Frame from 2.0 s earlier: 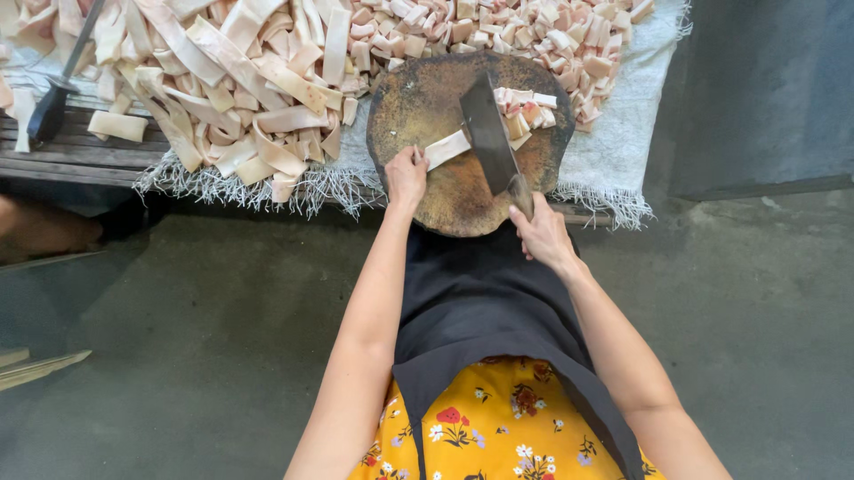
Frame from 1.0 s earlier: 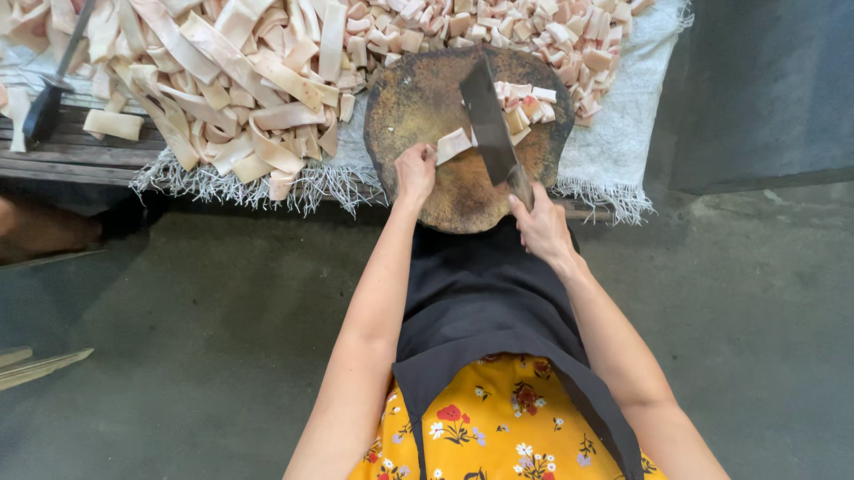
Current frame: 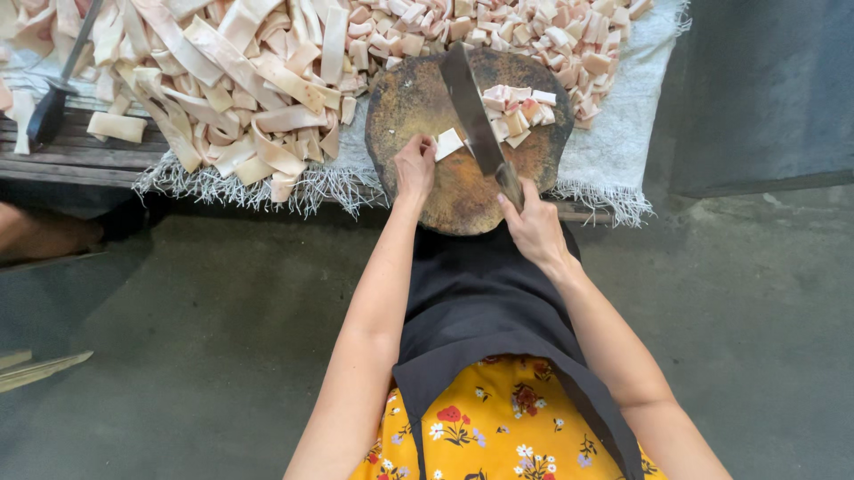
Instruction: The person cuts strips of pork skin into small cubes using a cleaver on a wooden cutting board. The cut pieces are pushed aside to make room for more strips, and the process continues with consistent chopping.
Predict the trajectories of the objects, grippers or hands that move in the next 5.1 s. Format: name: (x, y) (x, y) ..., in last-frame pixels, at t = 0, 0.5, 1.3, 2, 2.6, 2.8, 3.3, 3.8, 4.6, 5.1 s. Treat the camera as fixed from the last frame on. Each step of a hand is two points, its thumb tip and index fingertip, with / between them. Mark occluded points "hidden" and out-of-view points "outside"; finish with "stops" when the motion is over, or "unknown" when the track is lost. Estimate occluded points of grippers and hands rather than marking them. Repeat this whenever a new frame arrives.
steel cleaver with wooden handle: (476, 124) (453, 132) (448, 137) (459, 184) (507, 126) (503, 119) (506, 116) (455, 90) (513, 136) (514, 136)
long pinkish pork skin strip: hidden hidden hidden (268, 150) (287, 153) (338, 143) (491, 106) (449, 132) (463, 126) (466, 142)
flat white pork skin strip: hidden hidden hidden hidden (273, 130) (331, 125) (432, 90) (402, 145) (384, 144) (384, 144)
left hand: (430, 146)/(430, 141) (429, 143)/(427, 132) (441, 156)/(438, 156) (295, 155)/(284, 150) (278, 141)/(283, 136) (325, 120)/(340, 114) (417, 83)/(420, 67) (393, 146)/(387, 129) (456, 141)/(440, 109) (454, 139)/(453, 142)
right hand: (500, 192)/(512, 174) (481, 197)/(496, 188) (468, 201)/(484, 186) (502, 239)/(509, 219) (517, 191)/(536, 185) (517, 191)/(532, 188) (515, 188)/(529, 184) (478, 182)/(493, 161) (525, 205)/(540, 193) (527, 204)/(541, 195)

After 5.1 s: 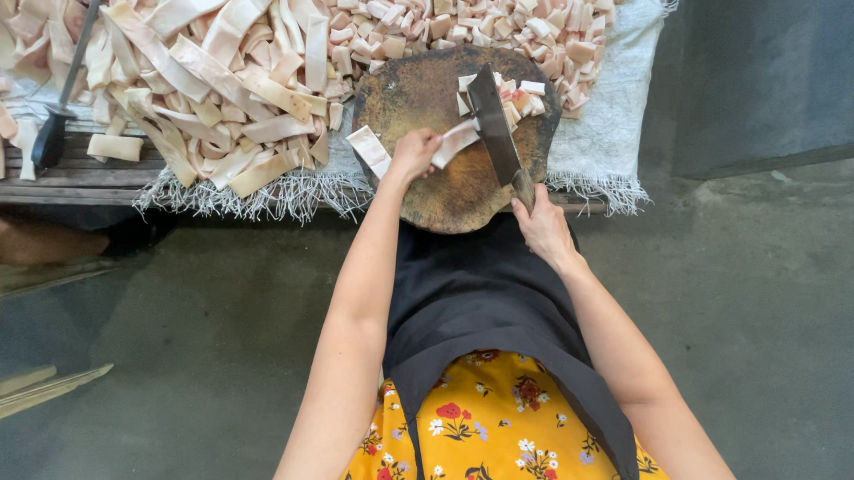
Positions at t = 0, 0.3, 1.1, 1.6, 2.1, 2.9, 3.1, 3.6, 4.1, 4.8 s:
steel cleaver with wooden handle: (496, 133) (482, 113) (473, 132) (468, 72) (468, 127) (458, 132) (471, 140) (443, 128) (430, 114) (441, 155)
long pinkish pork skin strip: (452, 143) (440, 146) (421, 149) (441, 144) (435, 148) (433, 148) (435, 147) (441, 148) (436, 145) hidden
flat white pork skin strip: (372, 153) (372, 153) (372, 153) (372, 153) (372, 153) (372, 153) (372, 153) (372, 153) (372, 153) (390, 162)
small heap of pork skin cubes: (514, 99) (514, 99) (507, 102) (507, 100) (504, 100) (498, 101) (503, 100) (488, 101) stops
left hand: (440, 140)/(440, 143) (416, 153)/(408, 144) (401, 150)/(398, 146) (418, 150)/(414, 146) (419, 149)/(415, 140) (421, 145)/(419, 140) (421, 144)/(420, 139) (419, 146)/(419, 141) (423, 143)/(427, 141) (386, 138)/(379, 134)
right hand: (515, 200)/(529, 190) (505, 187)/(520, 170) (503, 195)/(513, 190) (485, 177)/(500, 158) (495, 191)/(504, 187) (488, 200)/(503, 199) (492, 205)/(498, 205) (468, 197)/(484, 184) (461, 171)/(478, 161) (478, 215)/(491, 201)

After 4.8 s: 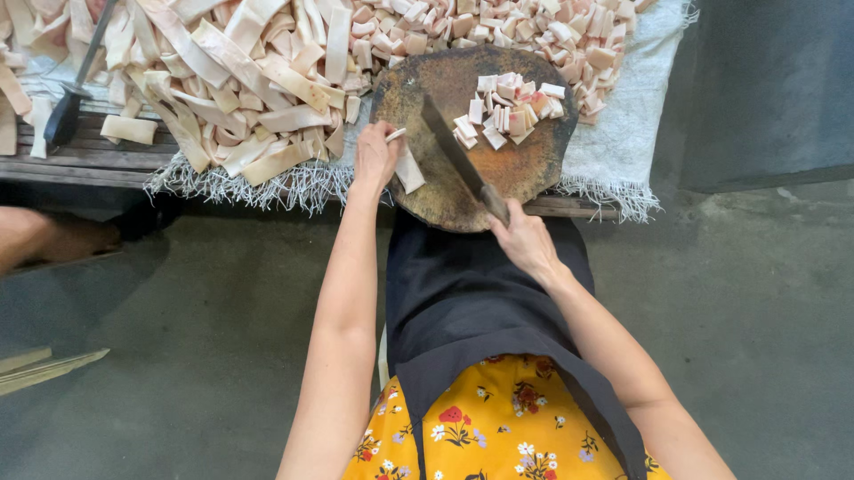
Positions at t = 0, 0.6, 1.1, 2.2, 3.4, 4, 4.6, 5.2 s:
steel cleaver with wooden handle: (456, 155) (506, 130) (468, 134) (470, 128) (497, 117) (461, 128) (481, 124) (452, 132)
flat white pork skin strip: (404, 160) (450, 151) (446, 153) (443, 150) (449, 143) (450, 142) (458, 142) (449, 150)
left hand: (402, 135)/(394, 131) (420, 152)/(415, 148) (418, 159)/(414, 156) (425, 149)/(420, 146) (436, 146)/(433, 142) (437, 144)/(433, 141) (448, 151)/(444, 134) (448, 159)/(440, 141)
right hand: (490, 217)/(504, 203) (522, 196)/(532, 193) (490, 198)/(510, 190) (491, 193)/(509, 188) (515, 190)/(525, 186) (489, 196)/(507, 191) (498, 194)/(510, 190) (480, 195)/(497, 187)

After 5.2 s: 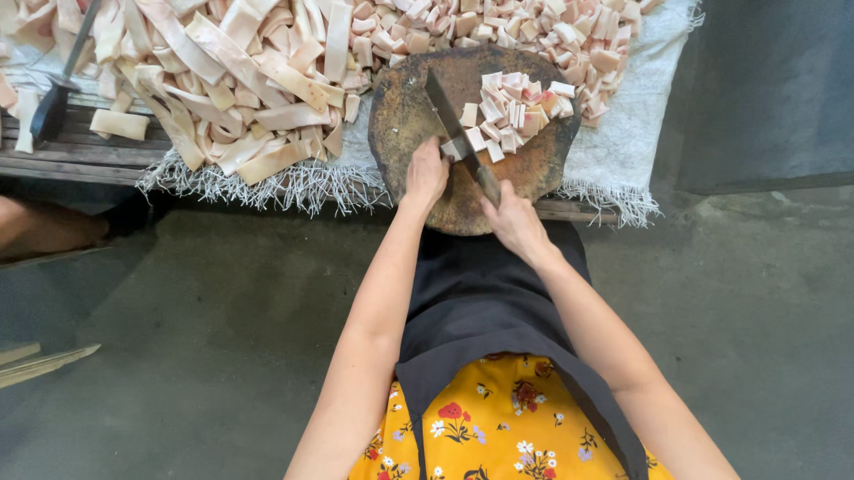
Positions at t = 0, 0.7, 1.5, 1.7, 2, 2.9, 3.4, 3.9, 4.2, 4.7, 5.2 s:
steel cleaver with wooden handle: (455, 131) (456, 157) (511, 123) (512, 123) (515, 122) (505, 72) (486, 127) (479, 97) (476, 126) (505, 89) (477, 123)
long straight pork skin strip: hidden (326, 142) (322, 77) (422, 103) (469, 161) (446, 156) (438, 159) (445, 154) (437, 157) (450, 148) (444, 149)
small heap of pork skin cubes: (516, 111) (516, 111) (543, 104) (547, 103) (547, 103) (547, 103) (530, 104) stops
left hand: (449, 158)/(441, 140) (342, 147)/(327, 137) (337, 76)/(336, 83) (428, 113)/(425, 109) (444, 187)/(442, 178) (409, 161)/(404, 153) (406, 162)/(402, 156) (417, 158)/(412, 153) (413, 159)/(407, 155) (430, 151)/(425, 146) (426, 152)/(421, 147)
right hand: (481, 195)/(498, 187) (490, 222)/(501, 215) (521, 193)/(534, 194) (522, 191)/(534, 193) (524, 191)/(535, 193) (520, 182)/(537, 162) (510, 192)/(519, 195) (496, 187)/(512, 173) (496, 192)/(516, 187) (522, 178)/(533, 170) (503, 198)/(517, 198)

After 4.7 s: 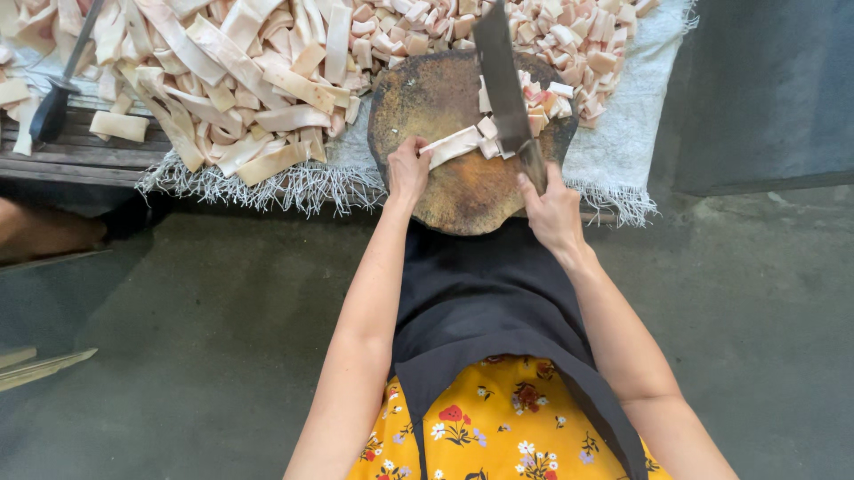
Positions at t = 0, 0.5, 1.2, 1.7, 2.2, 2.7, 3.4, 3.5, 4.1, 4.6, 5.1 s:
steel cleaver with wooden handle: (506, 88) (477, 122) (467, 123) (487, 114) (464, 128) (485, 72) (476, 109) (458, 122) (507, 118) stops
curved cream pork skin strip: (272, 163) (272, 163) (272, 163) (272, 163) (272, 163) (272, 163) (272, 163) (272, 163) (284, 165) (317, 114) (448, 140)
left hand: (429, 150)/(424, 144) (425, 151)/(420, 146) (435, 144)/(432, 140) (440, 143)/(437, 138) (438, 143)/(436, 139) (426, 139)/(424, 130) (435, 144)/(428, 131) (404, 147)/(401, 136) (277, 174)/(268, 165) (338, 127)/(333, 117) (396, 152)/(389, 142)
right hand: (522, 177)/(533, 169) (503, 197)/(516, 197) (486, 191)/(505, 186) (508, 189)/(519, 186) (487, 195)/(506, 191) (503, 182)/(517, 165) (496, 193)/(508, 187) (491, 202)/(501, 196) (523, 190)/(536, 192) (519, 187)/(534, 189) (518, 185)/(533, 184)

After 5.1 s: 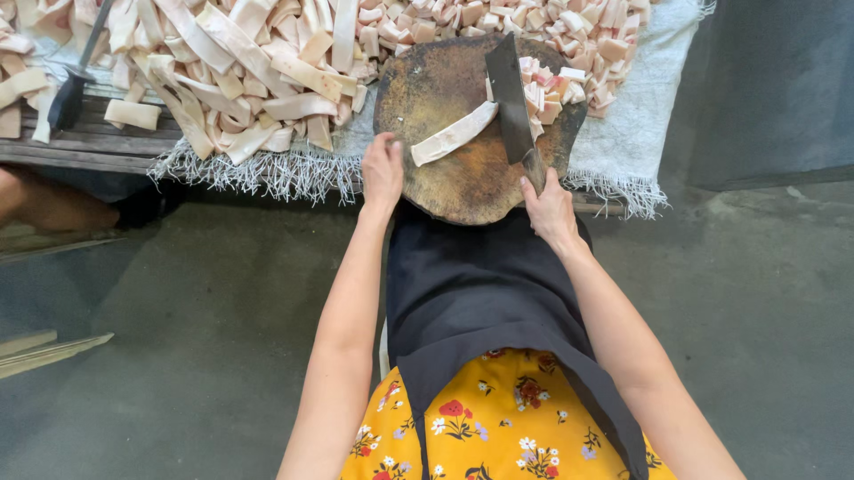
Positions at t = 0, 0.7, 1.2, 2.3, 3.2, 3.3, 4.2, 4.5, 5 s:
steel cleaver with wooden handle: (512, 107) (501, 86) (483, 113) (503, 121) (506, 120) (501, 119) (498, 118) (506, 71) (478, 125)
curved cream pork skin strip: (454, 135) (445, 146) (439, 146) (446, 148) (445, 148) (449, 147) (449, 149) (457, 147) (449, 147)
left hand: (402, 146)/(396, 136) (400, 153)/(397, 148) (401, 156)/(397, 153) (414, 155)/(411, 151) (418, 153)/(414, 151) (421, 152)/(417, 150) (426, 154)/(422, 150) (435, 150)/(432, 148) (432, 150)/(428, 148)
right hand: (523, 179)/(539, 179) (519, 172)/(532, 165) (502, 182)/(524, 182) (519, 181)/(523, 185) (518, 181)/(520, 186) (518, 184)/(524, 191) (517, 187)/(529, 185) (516, 169)/(532, 157) (502, 195)/(511, 199)

